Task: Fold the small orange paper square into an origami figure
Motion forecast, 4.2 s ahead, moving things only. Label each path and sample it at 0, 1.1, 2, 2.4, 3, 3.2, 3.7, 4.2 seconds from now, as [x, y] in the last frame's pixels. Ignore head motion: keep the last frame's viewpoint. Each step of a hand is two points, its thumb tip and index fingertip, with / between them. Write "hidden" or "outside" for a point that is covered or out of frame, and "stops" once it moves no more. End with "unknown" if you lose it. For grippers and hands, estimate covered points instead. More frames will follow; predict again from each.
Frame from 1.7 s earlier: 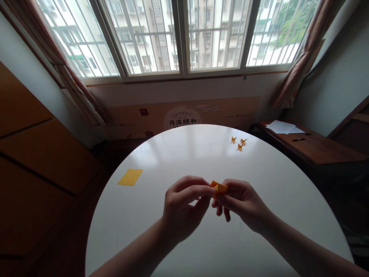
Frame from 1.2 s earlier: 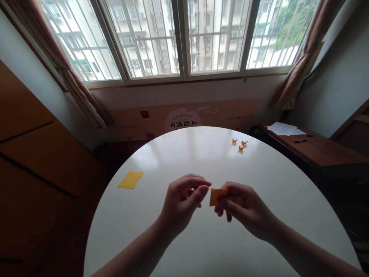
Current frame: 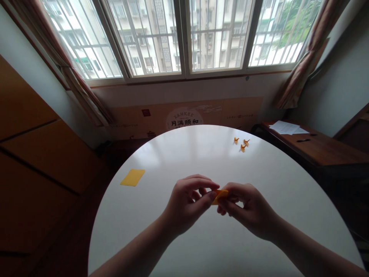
left hand: [217, 193]/[221, 190] [218, 189]/[213, 196] [218, 188]/[216, 195] [219, 193]/[221, 192] [219, 192]/[218, 196] stops
right hand: [218, 204]/[216, 204] [220, 199]/[217, 203] [218, 196]/[216, 200] [222, 195]/[218, 199] [218, 201]/[217, 205] [217, 201]/[216, 204] [217, 201]/[215, 204] [216, 198]/[214, 202]

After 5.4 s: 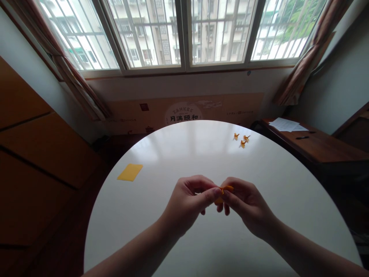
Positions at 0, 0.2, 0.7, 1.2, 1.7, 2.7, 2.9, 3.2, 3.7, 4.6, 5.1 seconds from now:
folded orange origami paper: [224, 192] [226, 190] [221, 189] [217, 188] [216, 187] [218, 187] [217, 186] [218, 184] [218, 189] [213, 177] [216, 179]
left hand: [224, 191]/[221, 199] [226, 195]/[226, 196] [219, 188]/[216, 193] [215, 184]/[212, 187] [215, 183]/[211, 189] [218, 183]/[214, 189] [217, 181]/[214, 188] [216, 181]/[213, 186] [220, 185]/[215, 192] [212, 174]/[211, 181] [215, 177]/[213, 184]
right hand: [220, 193]/[219, 202] [222, 191]/[222, 202] [217, 192]/[220, 195] [220, 187]/[220, 190] [218, 186]/[218, 189] [217, 187]/[217, 188] [219, 185]/[219, 186] [222, 183]/[223, 185] [218, 183]/[218, 186] [212, 182]/[211, 185] [212, 186]/[211, 186]

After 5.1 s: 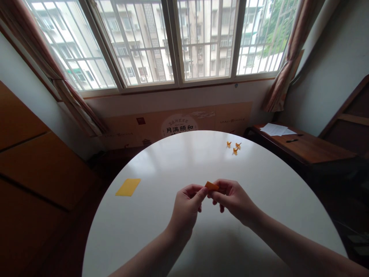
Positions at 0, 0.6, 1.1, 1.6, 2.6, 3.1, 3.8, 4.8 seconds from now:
folded orange origami paper: [212, 187] [210, 186] [210, 186] [209, 187] [212, 189] [217, 198] [211, 187] [208, 187]
left hand: [210, 186]/[209, 192] [207, 184]/[207, 190] [208, 185]/[207, 192] [208, 185]/[207, 193] [216, 194]/[211, 202] [217, 195]/[214, 200] [215, 195]/[209, 201] [208, 189]/[203, 194]
right hand: [208, 194]/[208, 195] [207, 195]/[208, 198] [209, 193]/[212, 198] [210, 191]/[212, 192] [213, 183]/[212, 187] [214, 190]/[214, 194] [211, 184]/[212, 187] [209, 189]/[208, 192]

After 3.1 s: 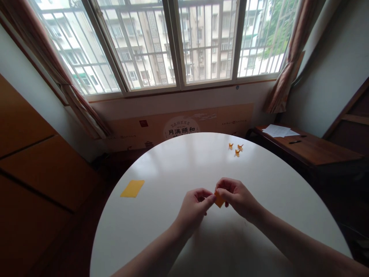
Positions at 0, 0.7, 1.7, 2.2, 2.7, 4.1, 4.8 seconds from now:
folded orange origami paper: [219, 199] [213, 188] [211, 188] [209, 195] [208, 194] [216, 191] [214, 196]
left hand: [219, 196]/[216, 201] [217, 196]/[212, 202] [211, 190]/[206, 195] [208, 189]/[205, 191] [210, 191]/[205, 194] [208, 195]/[206, 197] [214, 192]/[211, 197]
right hand: [216, 191]/[217, 195] [213, 185]/[215, 188] [211, 190]/[211, 193] [209, 199]/[208, 200] [207, 195]/[206, 196] [217, 183]/[216, 186] [212, 191]/[213, 193]

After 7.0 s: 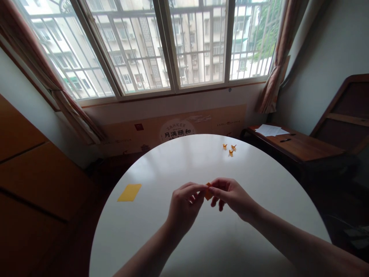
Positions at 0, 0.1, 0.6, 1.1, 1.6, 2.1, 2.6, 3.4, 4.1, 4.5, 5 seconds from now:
folded orange origami paper: [208, 192] [208, 192] [207, 192] [207, 192] [207, 193] [207, 194] [206, 193] [206, 195] [206, 194] [207, 195] [205, 207]
left hand: [205, 193]/[210, 188] [204, 192]/[209, 187] [204, 192]/[208, 189] [207, 194]/[205, 192] [206, 195]/[204, 191] [207, 195]/[205, 191] [204, 192]/[206, 191] [204, 196]/[205, 193] [203, 192]/[209, 194] [202, 196]/[203, 193] [209, 204]/[206, 200]
right hand: [207, 189]/[207, 192] [207, 189]/[207, 192] [207, 190]/[207, 191] [207, 194]/[206, 194] [206, 194]/[205, 194] [206, 194]/[205, 195] [206, 191]/[205, 193] [206, 195]/[203, 195] [205, 192]/[205, 194] [208, 188]/[205, 193] [211, 202]/[209, 201]

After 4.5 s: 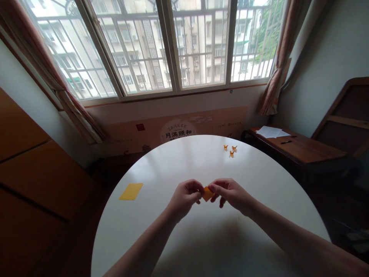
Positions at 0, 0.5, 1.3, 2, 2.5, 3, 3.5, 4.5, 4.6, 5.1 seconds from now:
folded orange origami paper: [208, 194] [206, 206] [209, 212] [208, 207] stops
left hand: [203, 195]/[204, 192] [210, 203]/[207, 199] [204, 200]/[206, 200] [202, 217]/[214, 219] [202, 223]/[213, 216] [203, 221]/[213, 214] [204, 219]/[213, 213] [206, 218]/[213, 213] [206, 217]/[213, 212] [204, 221]/[207, 221]
right hand: [209, 187]/[206, 192] [212, 201]/[209, 200] [216, 213]/[214, 214] [214, 206]/[210, 209] [212, 205]/[211, 207] stops

